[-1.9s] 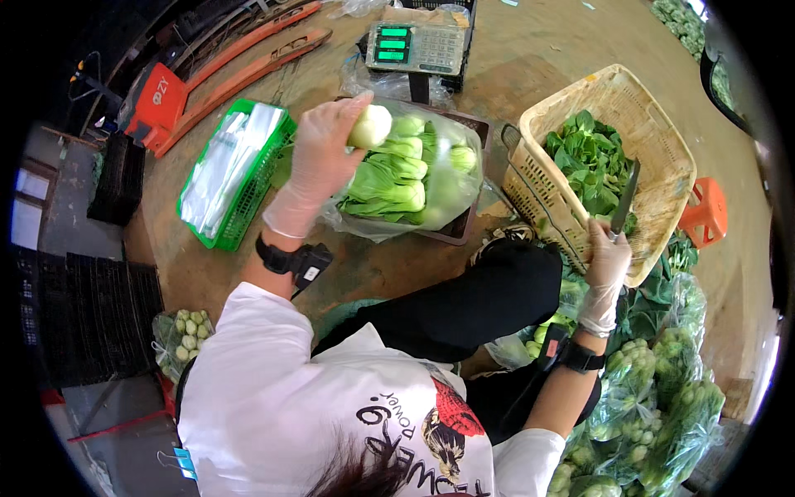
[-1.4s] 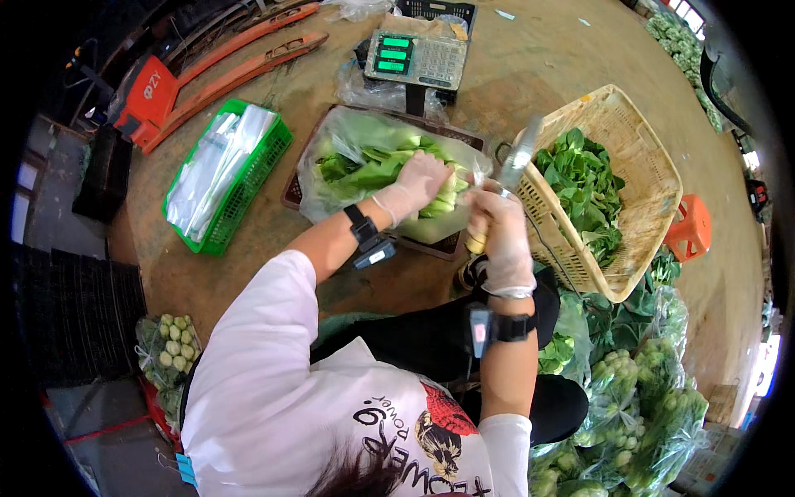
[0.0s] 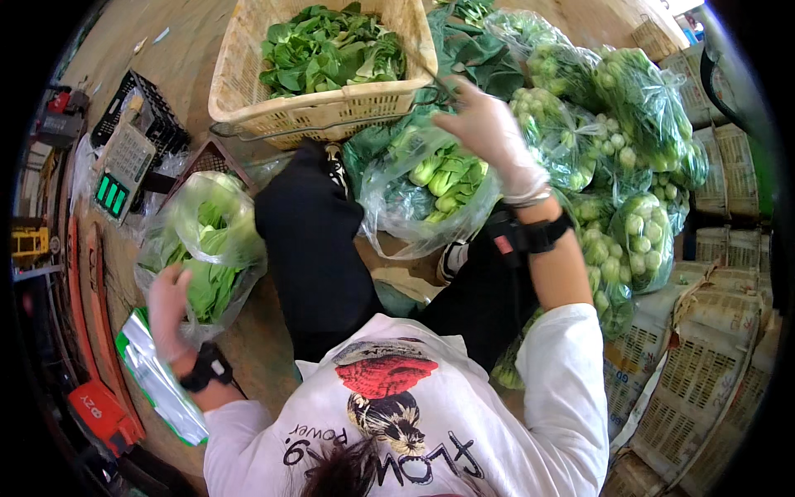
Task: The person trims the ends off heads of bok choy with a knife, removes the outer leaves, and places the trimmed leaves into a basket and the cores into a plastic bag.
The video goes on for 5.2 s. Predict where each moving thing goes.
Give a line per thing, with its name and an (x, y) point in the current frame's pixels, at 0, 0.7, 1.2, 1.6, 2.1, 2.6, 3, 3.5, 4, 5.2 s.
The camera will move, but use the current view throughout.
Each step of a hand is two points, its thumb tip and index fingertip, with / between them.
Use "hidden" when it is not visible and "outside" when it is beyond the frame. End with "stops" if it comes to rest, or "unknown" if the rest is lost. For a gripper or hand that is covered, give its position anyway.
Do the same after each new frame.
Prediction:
knife with wooden handle: (442, 87) (513, 142) (519, 130) (505, 86) (450, 60) (386, 59) outside (384, 26) (393, 19) (324, 54)
head of bok choy: hidden (459, 207) (471, 195) (455, 163) (405, 84) (345, 109) (300, 120) (349, 86) (337, 82) (305, 95)
greenish plastic bag of untrimmed bok choy: (430, 184) (448, 174) (451, 170) (447, 197) (408, 187) stops
left hand: (188, 270)/(178, 263) (448, 215)/(439, 214) (463, 215)/(448, 202) (425, 173)/(420, 124) (431, 94)/(413, 60) (364, 112)/(368, 89) (314, 119)/(341, 93) (368, 101)/(335, 44) (345, 49)/(356, 56) (333, 68)/(337, 54)
right hand: (431, 124)/(453, 87) (514, 179)/(508, 162) (518, 161)/(517, 150) (482, 121)/(484, 104) (415, 97)/(415, 83) (380, 98)/(374, 67) (373, 29)/(374, 17) (361, 70)/(360, 49) (370, 49)/(378, 31) (353, 62)/(361, 49)

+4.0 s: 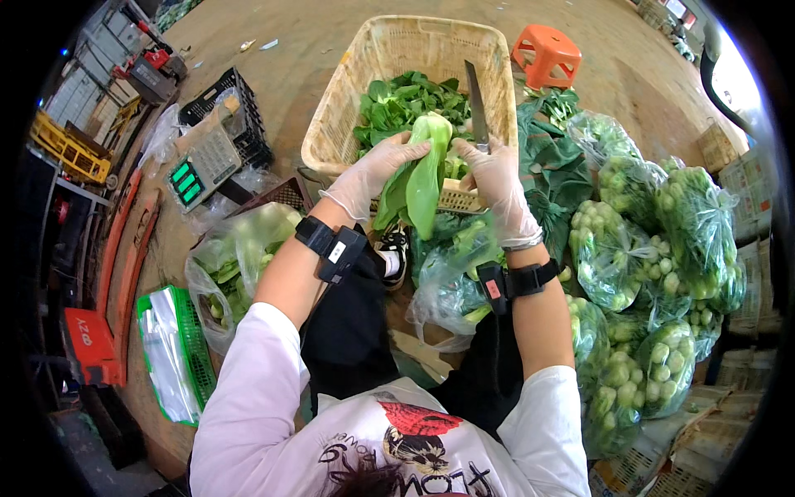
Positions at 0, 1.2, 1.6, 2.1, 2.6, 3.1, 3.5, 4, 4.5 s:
knife with wooden handle: (479, 122) (411, 142) (407, 149) (455, 128) (467, 112) (429, 142) (470, 138) (477, 119) (445, 131)
head of bok choy: (417, 171) (387, 180) (392, 181) (390, 154) (371, 175) (397, 192) (380, 184) (311, 128) (171, 242)
bok choy leaf: hidden hidden hidden hidden hidden (447, 228) (439, 165) hidden hidden
left hand: (431, 143)/(439, 149) (417, 162)/(422, 145) (419, 176)/(426, 153) (411, 162)/(399, 118) (359, 117)/(396, 117) (429, 193)/(436, 165) (401, 188)/(411, 155) (265, 115)/(303, 87) (117, 253)/(128, 208)
right hand: (453, 149)/(463, 129) (436, 157)/(445, 146) (437, 160)/(443, 157) (449, 157)/(459, 159) (440, 143)/(433, 132) (434, 181)/(431, 163) (451, 154)/(471, 127) (454, 144)/(455, 149) (420, 170)/(420, 164)

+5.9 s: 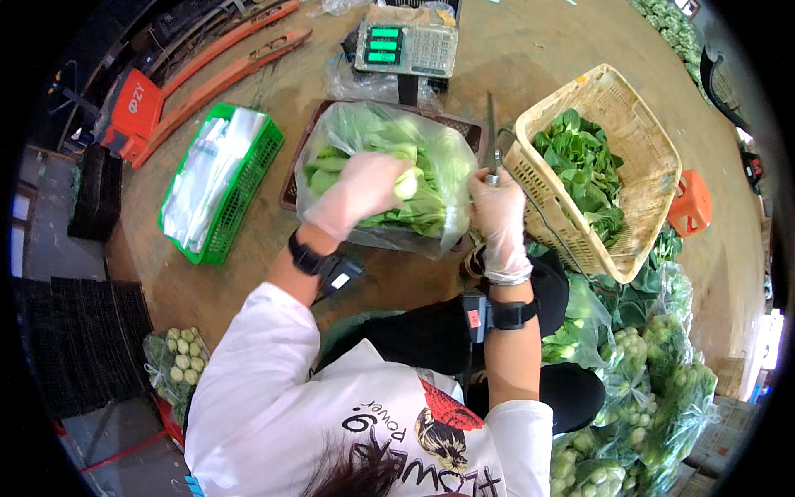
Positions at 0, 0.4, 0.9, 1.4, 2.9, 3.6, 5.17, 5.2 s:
knife with wooden handle: (492, 149) (494, 152) (585, 140) (655, 262) (659, 299) (662, 237) stops
head of bok choy: (366, 184) (415, 154) hidden hidden hidden hidden hidden hidden
head of bok choy: hidden hidden hidden hidden (643, 253) (641, 178) (626, 206) (627, 207)
clear plastic bag of trimmed bok choy: (388, 176) (386, 170) (398, 157) stops
left hand: (396, 200)/(403, 171) (459, 173)/(457, 164) (437, 184)/(439, 165) (485, 229)/(499, 224) (636, 285)/(648, 274) (640, 195)/(649, 187) (646, 236)/(662, 232) (646, 237)/(663, 231)
right hand: (474, 174)/(472, 179) (467, 177)/(475, 179) (541, 148)/(544, 155) (647, 259)/(644, 256) (634, 309)/(642, 287) (650, 232)/(647, 233) (629, 231)/(633, 218) (628, 230)/(633, 217)

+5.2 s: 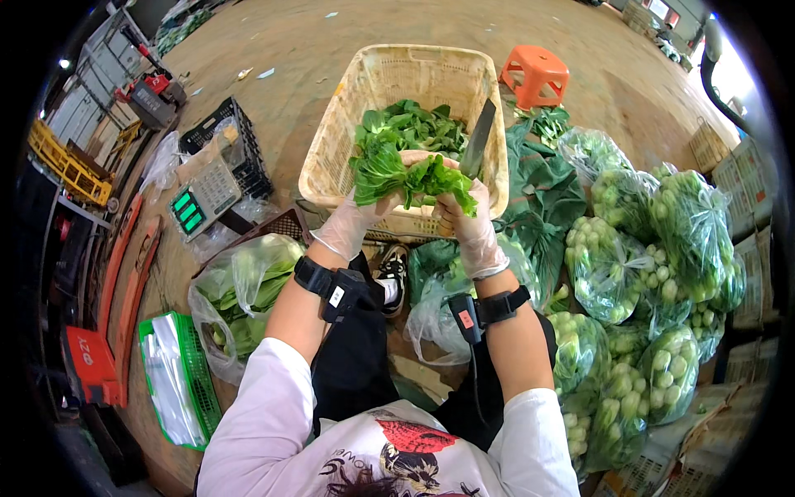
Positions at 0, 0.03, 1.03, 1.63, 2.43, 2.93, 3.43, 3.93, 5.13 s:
knife with wooden handle: (473, 154) (472, 154) (452, 142) (536, 201) (569, 215) (501, 222) (504, 181) (419, 178) (438, 167)
head of bok choy: (400, 176) (400, 177) (378, 136) hidden hidden hidden hidden hidden hidden
head of bok choy: hidden hidden hidden hidden (494, 283) (474, 235) (452, 219) (410, 208) (393, 224)
greenish plastic bag of untrimmed bok choy: (452, 304) (452, 304) (452, 304) (452, 304) (500, 306) (449, 308) stops
left hand: (427, 187)/(444, 162) (425, 188)/(441, 162) (385, 144)/(402, 140) (465, 286)/(459, 290) (496, 281)/(480, 290) (430, 187)/(465, 235) (476, 208)/(470, 181) (430, 209)/(429, 176) (423, 220)/(428, 185)
right hand: (437, 186)/(437, 168) (435, 185)/(436, 167) (432, 165)/(435, 163) (526, 233)/(529, 234) (567, 239)/(568, 235) (482, 272)/(488, 221) (485, 223)/(479, 214) (452, 197)/(454, 197) (438, 200)/(443, 200)

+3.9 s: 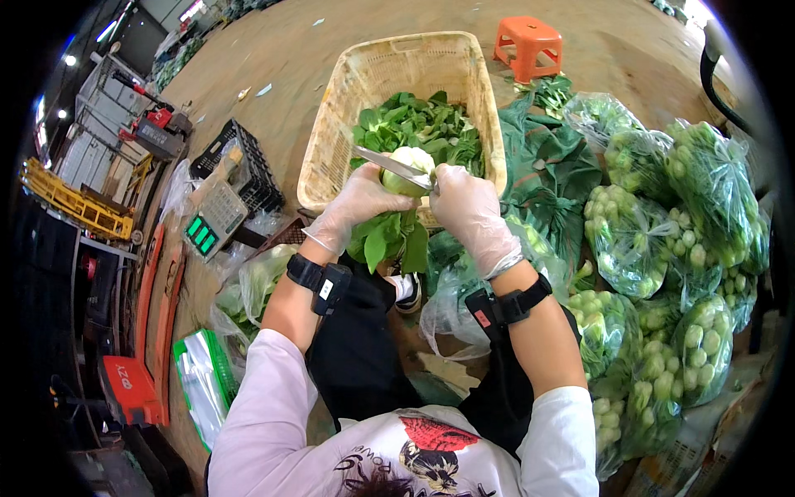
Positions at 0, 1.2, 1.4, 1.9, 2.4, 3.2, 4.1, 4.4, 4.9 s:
knife with wooden handle: (404, 171) (418, 157) (470, 141) (427, 146) (435, 141) (448, 120) (381, 160) (384, 160) (445, 159)
head of bok choy: (397, 204) (381, 222) (364, 218) (407, 232) (373, 237) (320, 176) (333, 219) (341, 211) (335, 201)
left hand: (417, 202)/(413, 167) (409, 214)/(414, 177) (385, 220)/(396, 171) (406, 182)/(419, 186) (386, 211)/(409, 191) (277, 149)/(325, 134) (285, 142)/(352, 142) (291, 138)/(338, 143) (265, 142)/(309, 129)
right hand: (441, 186)/(443, 185) (421, 191)/(431, 190) (446, 152)/(467, 104) (416, 184)/(430, 173) (431, 178)/(438, 180) (428, 147)/(427, 150) (386, 192)/(388, 179) (396, 199)/(404, 201) (428, 165)/(446, 155)

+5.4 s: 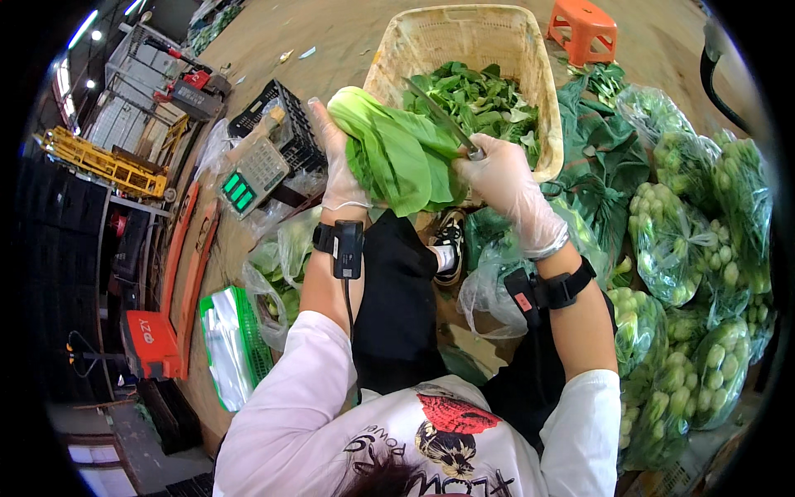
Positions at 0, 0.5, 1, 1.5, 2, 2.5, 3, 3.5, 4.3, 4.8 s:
knife with wooden handle: (452, 128) (536, 122) (525, 105) (331, 225) (329, 203) (321, 204) (325, 214) (588, 274) (628, 210) (574, 165)
head of bok choy: (388, 149) (358, 119) (224, 258) (279, 306) (313, 238) hidden hidden hidden hidden hidden
head of bok choy: hidden hidden hidden hidden hidden hidden hidden hidden (545, 255) (514, 201)
clear plastic bag of trimmed bok choy: (278, 271) (278, 271) (278, 271) (278, 271) (253, 293) (293, 276) (308, 274) (294, 263) stops
greenish plastic bag of untrimmed bok choy: (499, 278) (499, 278) (499, 278) (499, 278) (499, 278) (499, 278) (499, 278) (499, 278) (590, 278) (533, 306)
left hand: (313, 108)/(370, 104) (302, 128)/(318, 118) (189, 258)/(195, 229) (303, 293)/(294, 260) (342, 216)/(341, 203) (246, 267)/(240, 274) (319, 242)/(308, 224) (511, 296)/(515, 287) (535, 274)/(526, 250) (545, 223)/(548, 177)
right hand: (450, 162)/(464, 155) (528, 139)/(538, 135) (524, 133)/(522, 110) (323, 252)/(340, 246) (320, 224)/(311, 216) (310, 229)/(304, 223) (322, 245)/(330, 238) (584, 281)/(604, 245) (623, 238)/(623, 226) (539, 197)/(528, 181)

